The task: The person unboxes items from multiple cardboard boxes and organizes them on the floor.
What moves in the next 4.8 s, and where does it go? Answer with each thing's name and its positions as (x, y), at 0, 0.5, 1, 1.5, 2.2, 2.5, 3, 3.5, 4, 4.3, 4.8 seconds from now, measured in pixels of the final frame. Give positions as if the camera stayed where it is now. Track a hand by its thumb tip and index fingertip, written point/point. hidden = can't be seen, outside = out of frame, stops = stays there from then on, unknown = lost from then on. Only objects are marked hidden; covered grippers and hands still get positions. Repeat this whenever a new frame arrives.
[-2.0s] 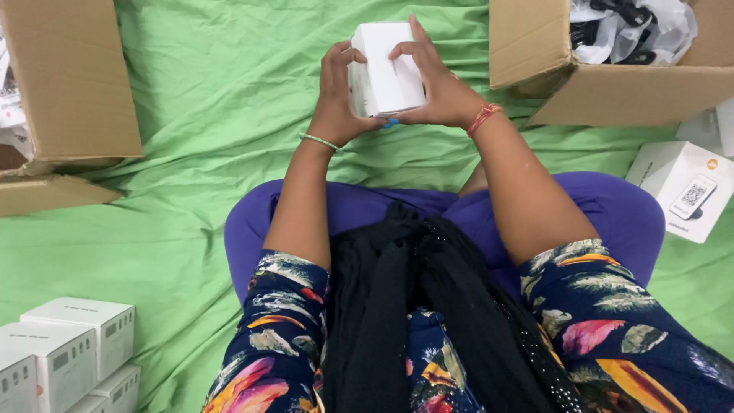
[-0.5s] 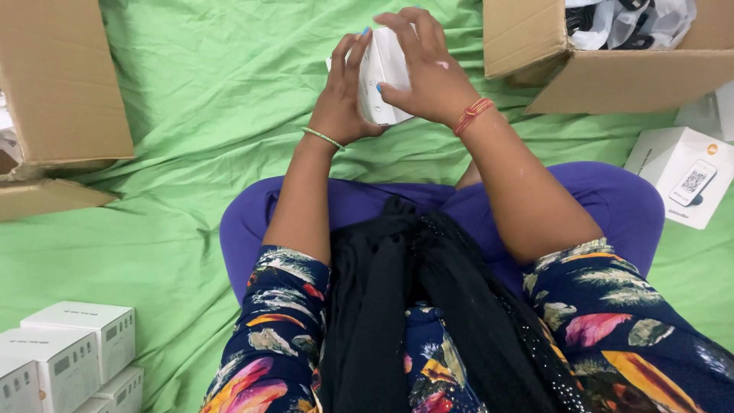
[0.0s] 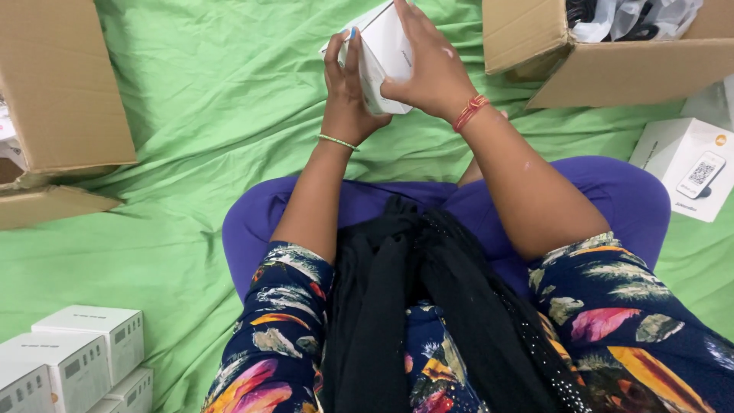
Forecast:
white QR-printed product box: (378, 57) (371, 43) (384, 64) (385, 65) (394, 70) (389, 71) (389, 74) (388, 75) (381, 79) (390, 80) (400, 76)
left hand: (393, 112)/(353, 32) (390, 106)/(312, 33) (357, 72)/(337, 44) (370, 77)/(357, 65) (373, 72)/(355, 55) (362, 72)/(352, 55) (365, 72)/(357, 54) (369, 73)/(358, 54) (358, 75)/(346, 56) (367, 79)/(350, 56) (376, 84)/(384, 54)
right hand: (388, 84)/outside (413, 40)/(388, 12) (416, 29)/(405, 14) (414, 50)/(409, 23) (409, 61)/(421, 51) (402, 60)/(424, 50) (398, 73)/(429, 46) (401, 88)/(424, 64) (402, 98)/(460, 41) (404, 77)/(444, 29) (410, 96)/(437, 76)

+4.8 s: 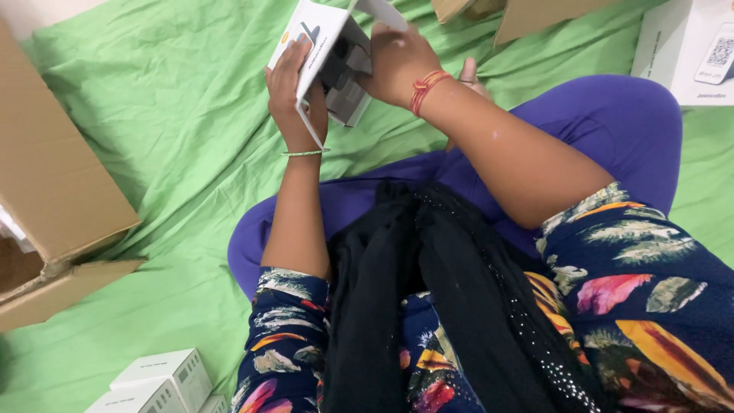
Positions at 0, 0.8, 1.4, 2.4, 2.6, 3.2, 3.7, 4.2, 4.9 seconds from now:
white QR-printed product box: (327, 63) (330, 53) (326, 54) (349, 64) (361, 57) (369, 68) (333, 56) (329, 47) (305, 50)
left hand: (312, 77)/(307, 44) (328, 71)/(320, 41) (325, 71)/(320, 40) (335, 122)/(345, 51) (326, 96)/(358, 51) outside (362, 115)/(303, 69) (308, 85)/(259, 63) (260, 86)/(256, 69)
right hand: (356, 75)/(380, 44) (324, 84)/(318, 58) (327, 78)/(317, 57) outside outside outside (376, 78)/(332, 52) (352, 46)/(352, 3) (326, 37)/(348, 41)

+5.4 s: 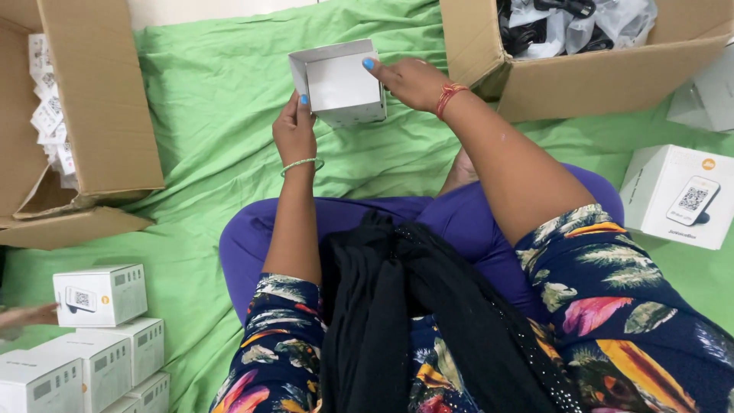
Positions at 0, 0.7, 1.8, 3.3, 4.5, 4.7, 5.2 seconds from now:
white QR-printed product box: (341, 84) (334, 79) (333, 81) (335, 76) outside outside outside
left hand: (303, 99)/(302, 86) (301, 99)/(298, 93) (307, 99)/(246, 68) (337, 99)/(313, 67) (345, 26)/(324, 9) outside outside
right hand: (367, 62)/(387, 92) (360, 58)/(385, 71) (372, 77)/(366, 33) (380, 120)/(346, 56) outside outside outside

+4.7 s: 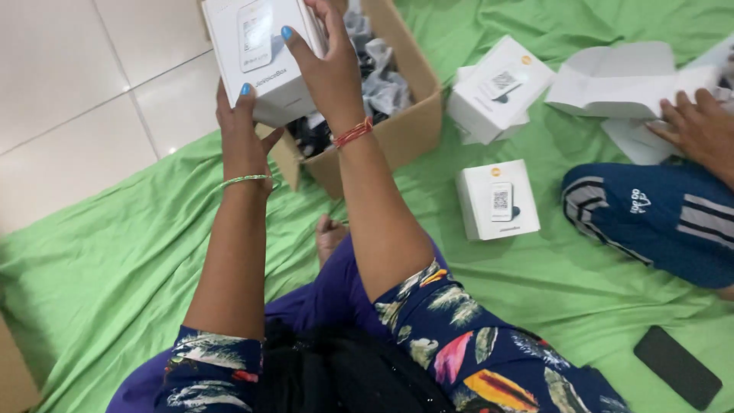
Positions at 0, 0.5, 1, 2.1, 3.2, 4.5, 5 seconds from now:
white QR-printed product box: (266, 55) (522, 63) (514, 98) stops
white QR-printed product box: hidden hidden hidden hidden outside (196, 192) (196, 195)
left hand: (251, 92)/(230, 75) (476, 70)/(473, 48) (312, 108)/(292, 79) outside outside (220, 208)/(186, 198) (204, 213)/(204, 194)
right hand: (288, 34)/(307, 2) (539, 79)/(570, 57) (320, 137)/(307, 82) outside (36, 397)/(65, 372) (257, 220)/(257, 216) (254, 211)/(258, 215)

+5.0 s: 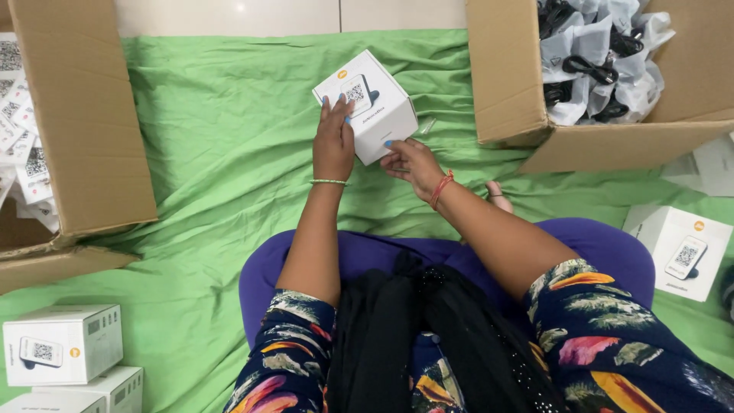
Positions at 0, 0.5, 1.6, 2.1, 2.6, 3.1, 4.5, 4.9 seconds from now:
white QR-printed product box: (365, 106) (374, 108) (366, 105) (373, 108) (372, 101) (375, 99) stops
left hand: (345, 124)/(352, 104) (386, 168)/(375, 111) (356, 135)/(370, 108) (350, 116)/(350, 94) (357, 125)/(360, 99) (357, 128)/(360, 98) (359, 129)/(368, 96) (360, 127)/(370, 94)
right hand: (392, 143)/(389, 148) (410, 111)/(400, 112) (395, 146)/(376, 133) (395, 155)/(374, 137) (384, 145)/(376, 124) (354, 112)/(354, 93) (362, 100)/(355, 92) (381, 104)/(378, 95)

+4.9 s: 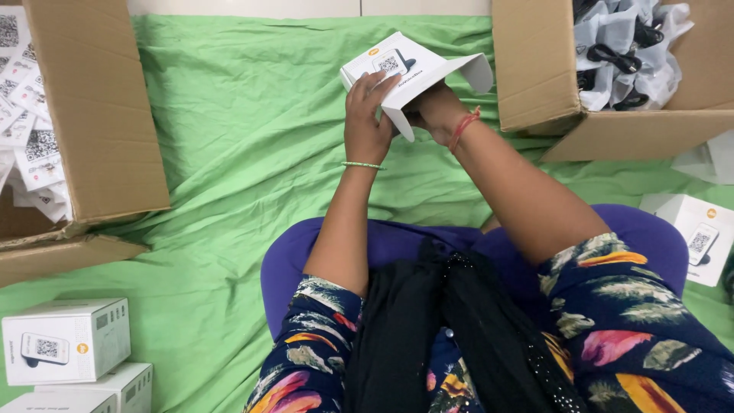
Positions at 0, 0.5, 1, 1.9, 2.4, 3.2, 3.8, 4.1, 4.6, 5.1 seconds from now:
white QR-printed product box: (399, 78) (403, 81) (408, 98) (460, 76) (417, 90) (431, 89) (427, 86) (426, 84) (423, 83) (418, 88)
wrapped charger with black cable: hidden (479, 105) (516, 52) hidden hidden hidden hidden hidden hidden hidden
left hand: (383, 113)/(397, 77) (385, 112)/(397, 78) (368, 144)/(403, 109) outside (404, 142)/(392, 96) (357, 102)/(358, 78) (377, 112)/(368, 75) (378, 114)/(364, 73) (384, 107)/(361, 80) (373, 102)/(363, 83)
right hand: (403, 88)/(399, 80) (498, 116)/(494, 79) (537, 59)/(532, 20) outside (448, 124)/(425, 81) (463, 61)/(458, 78) (454, 91)/(451, 53) (451, 99)/(453, 42) (449, 100)/(451, 47) (444, 112)/(448, 56)

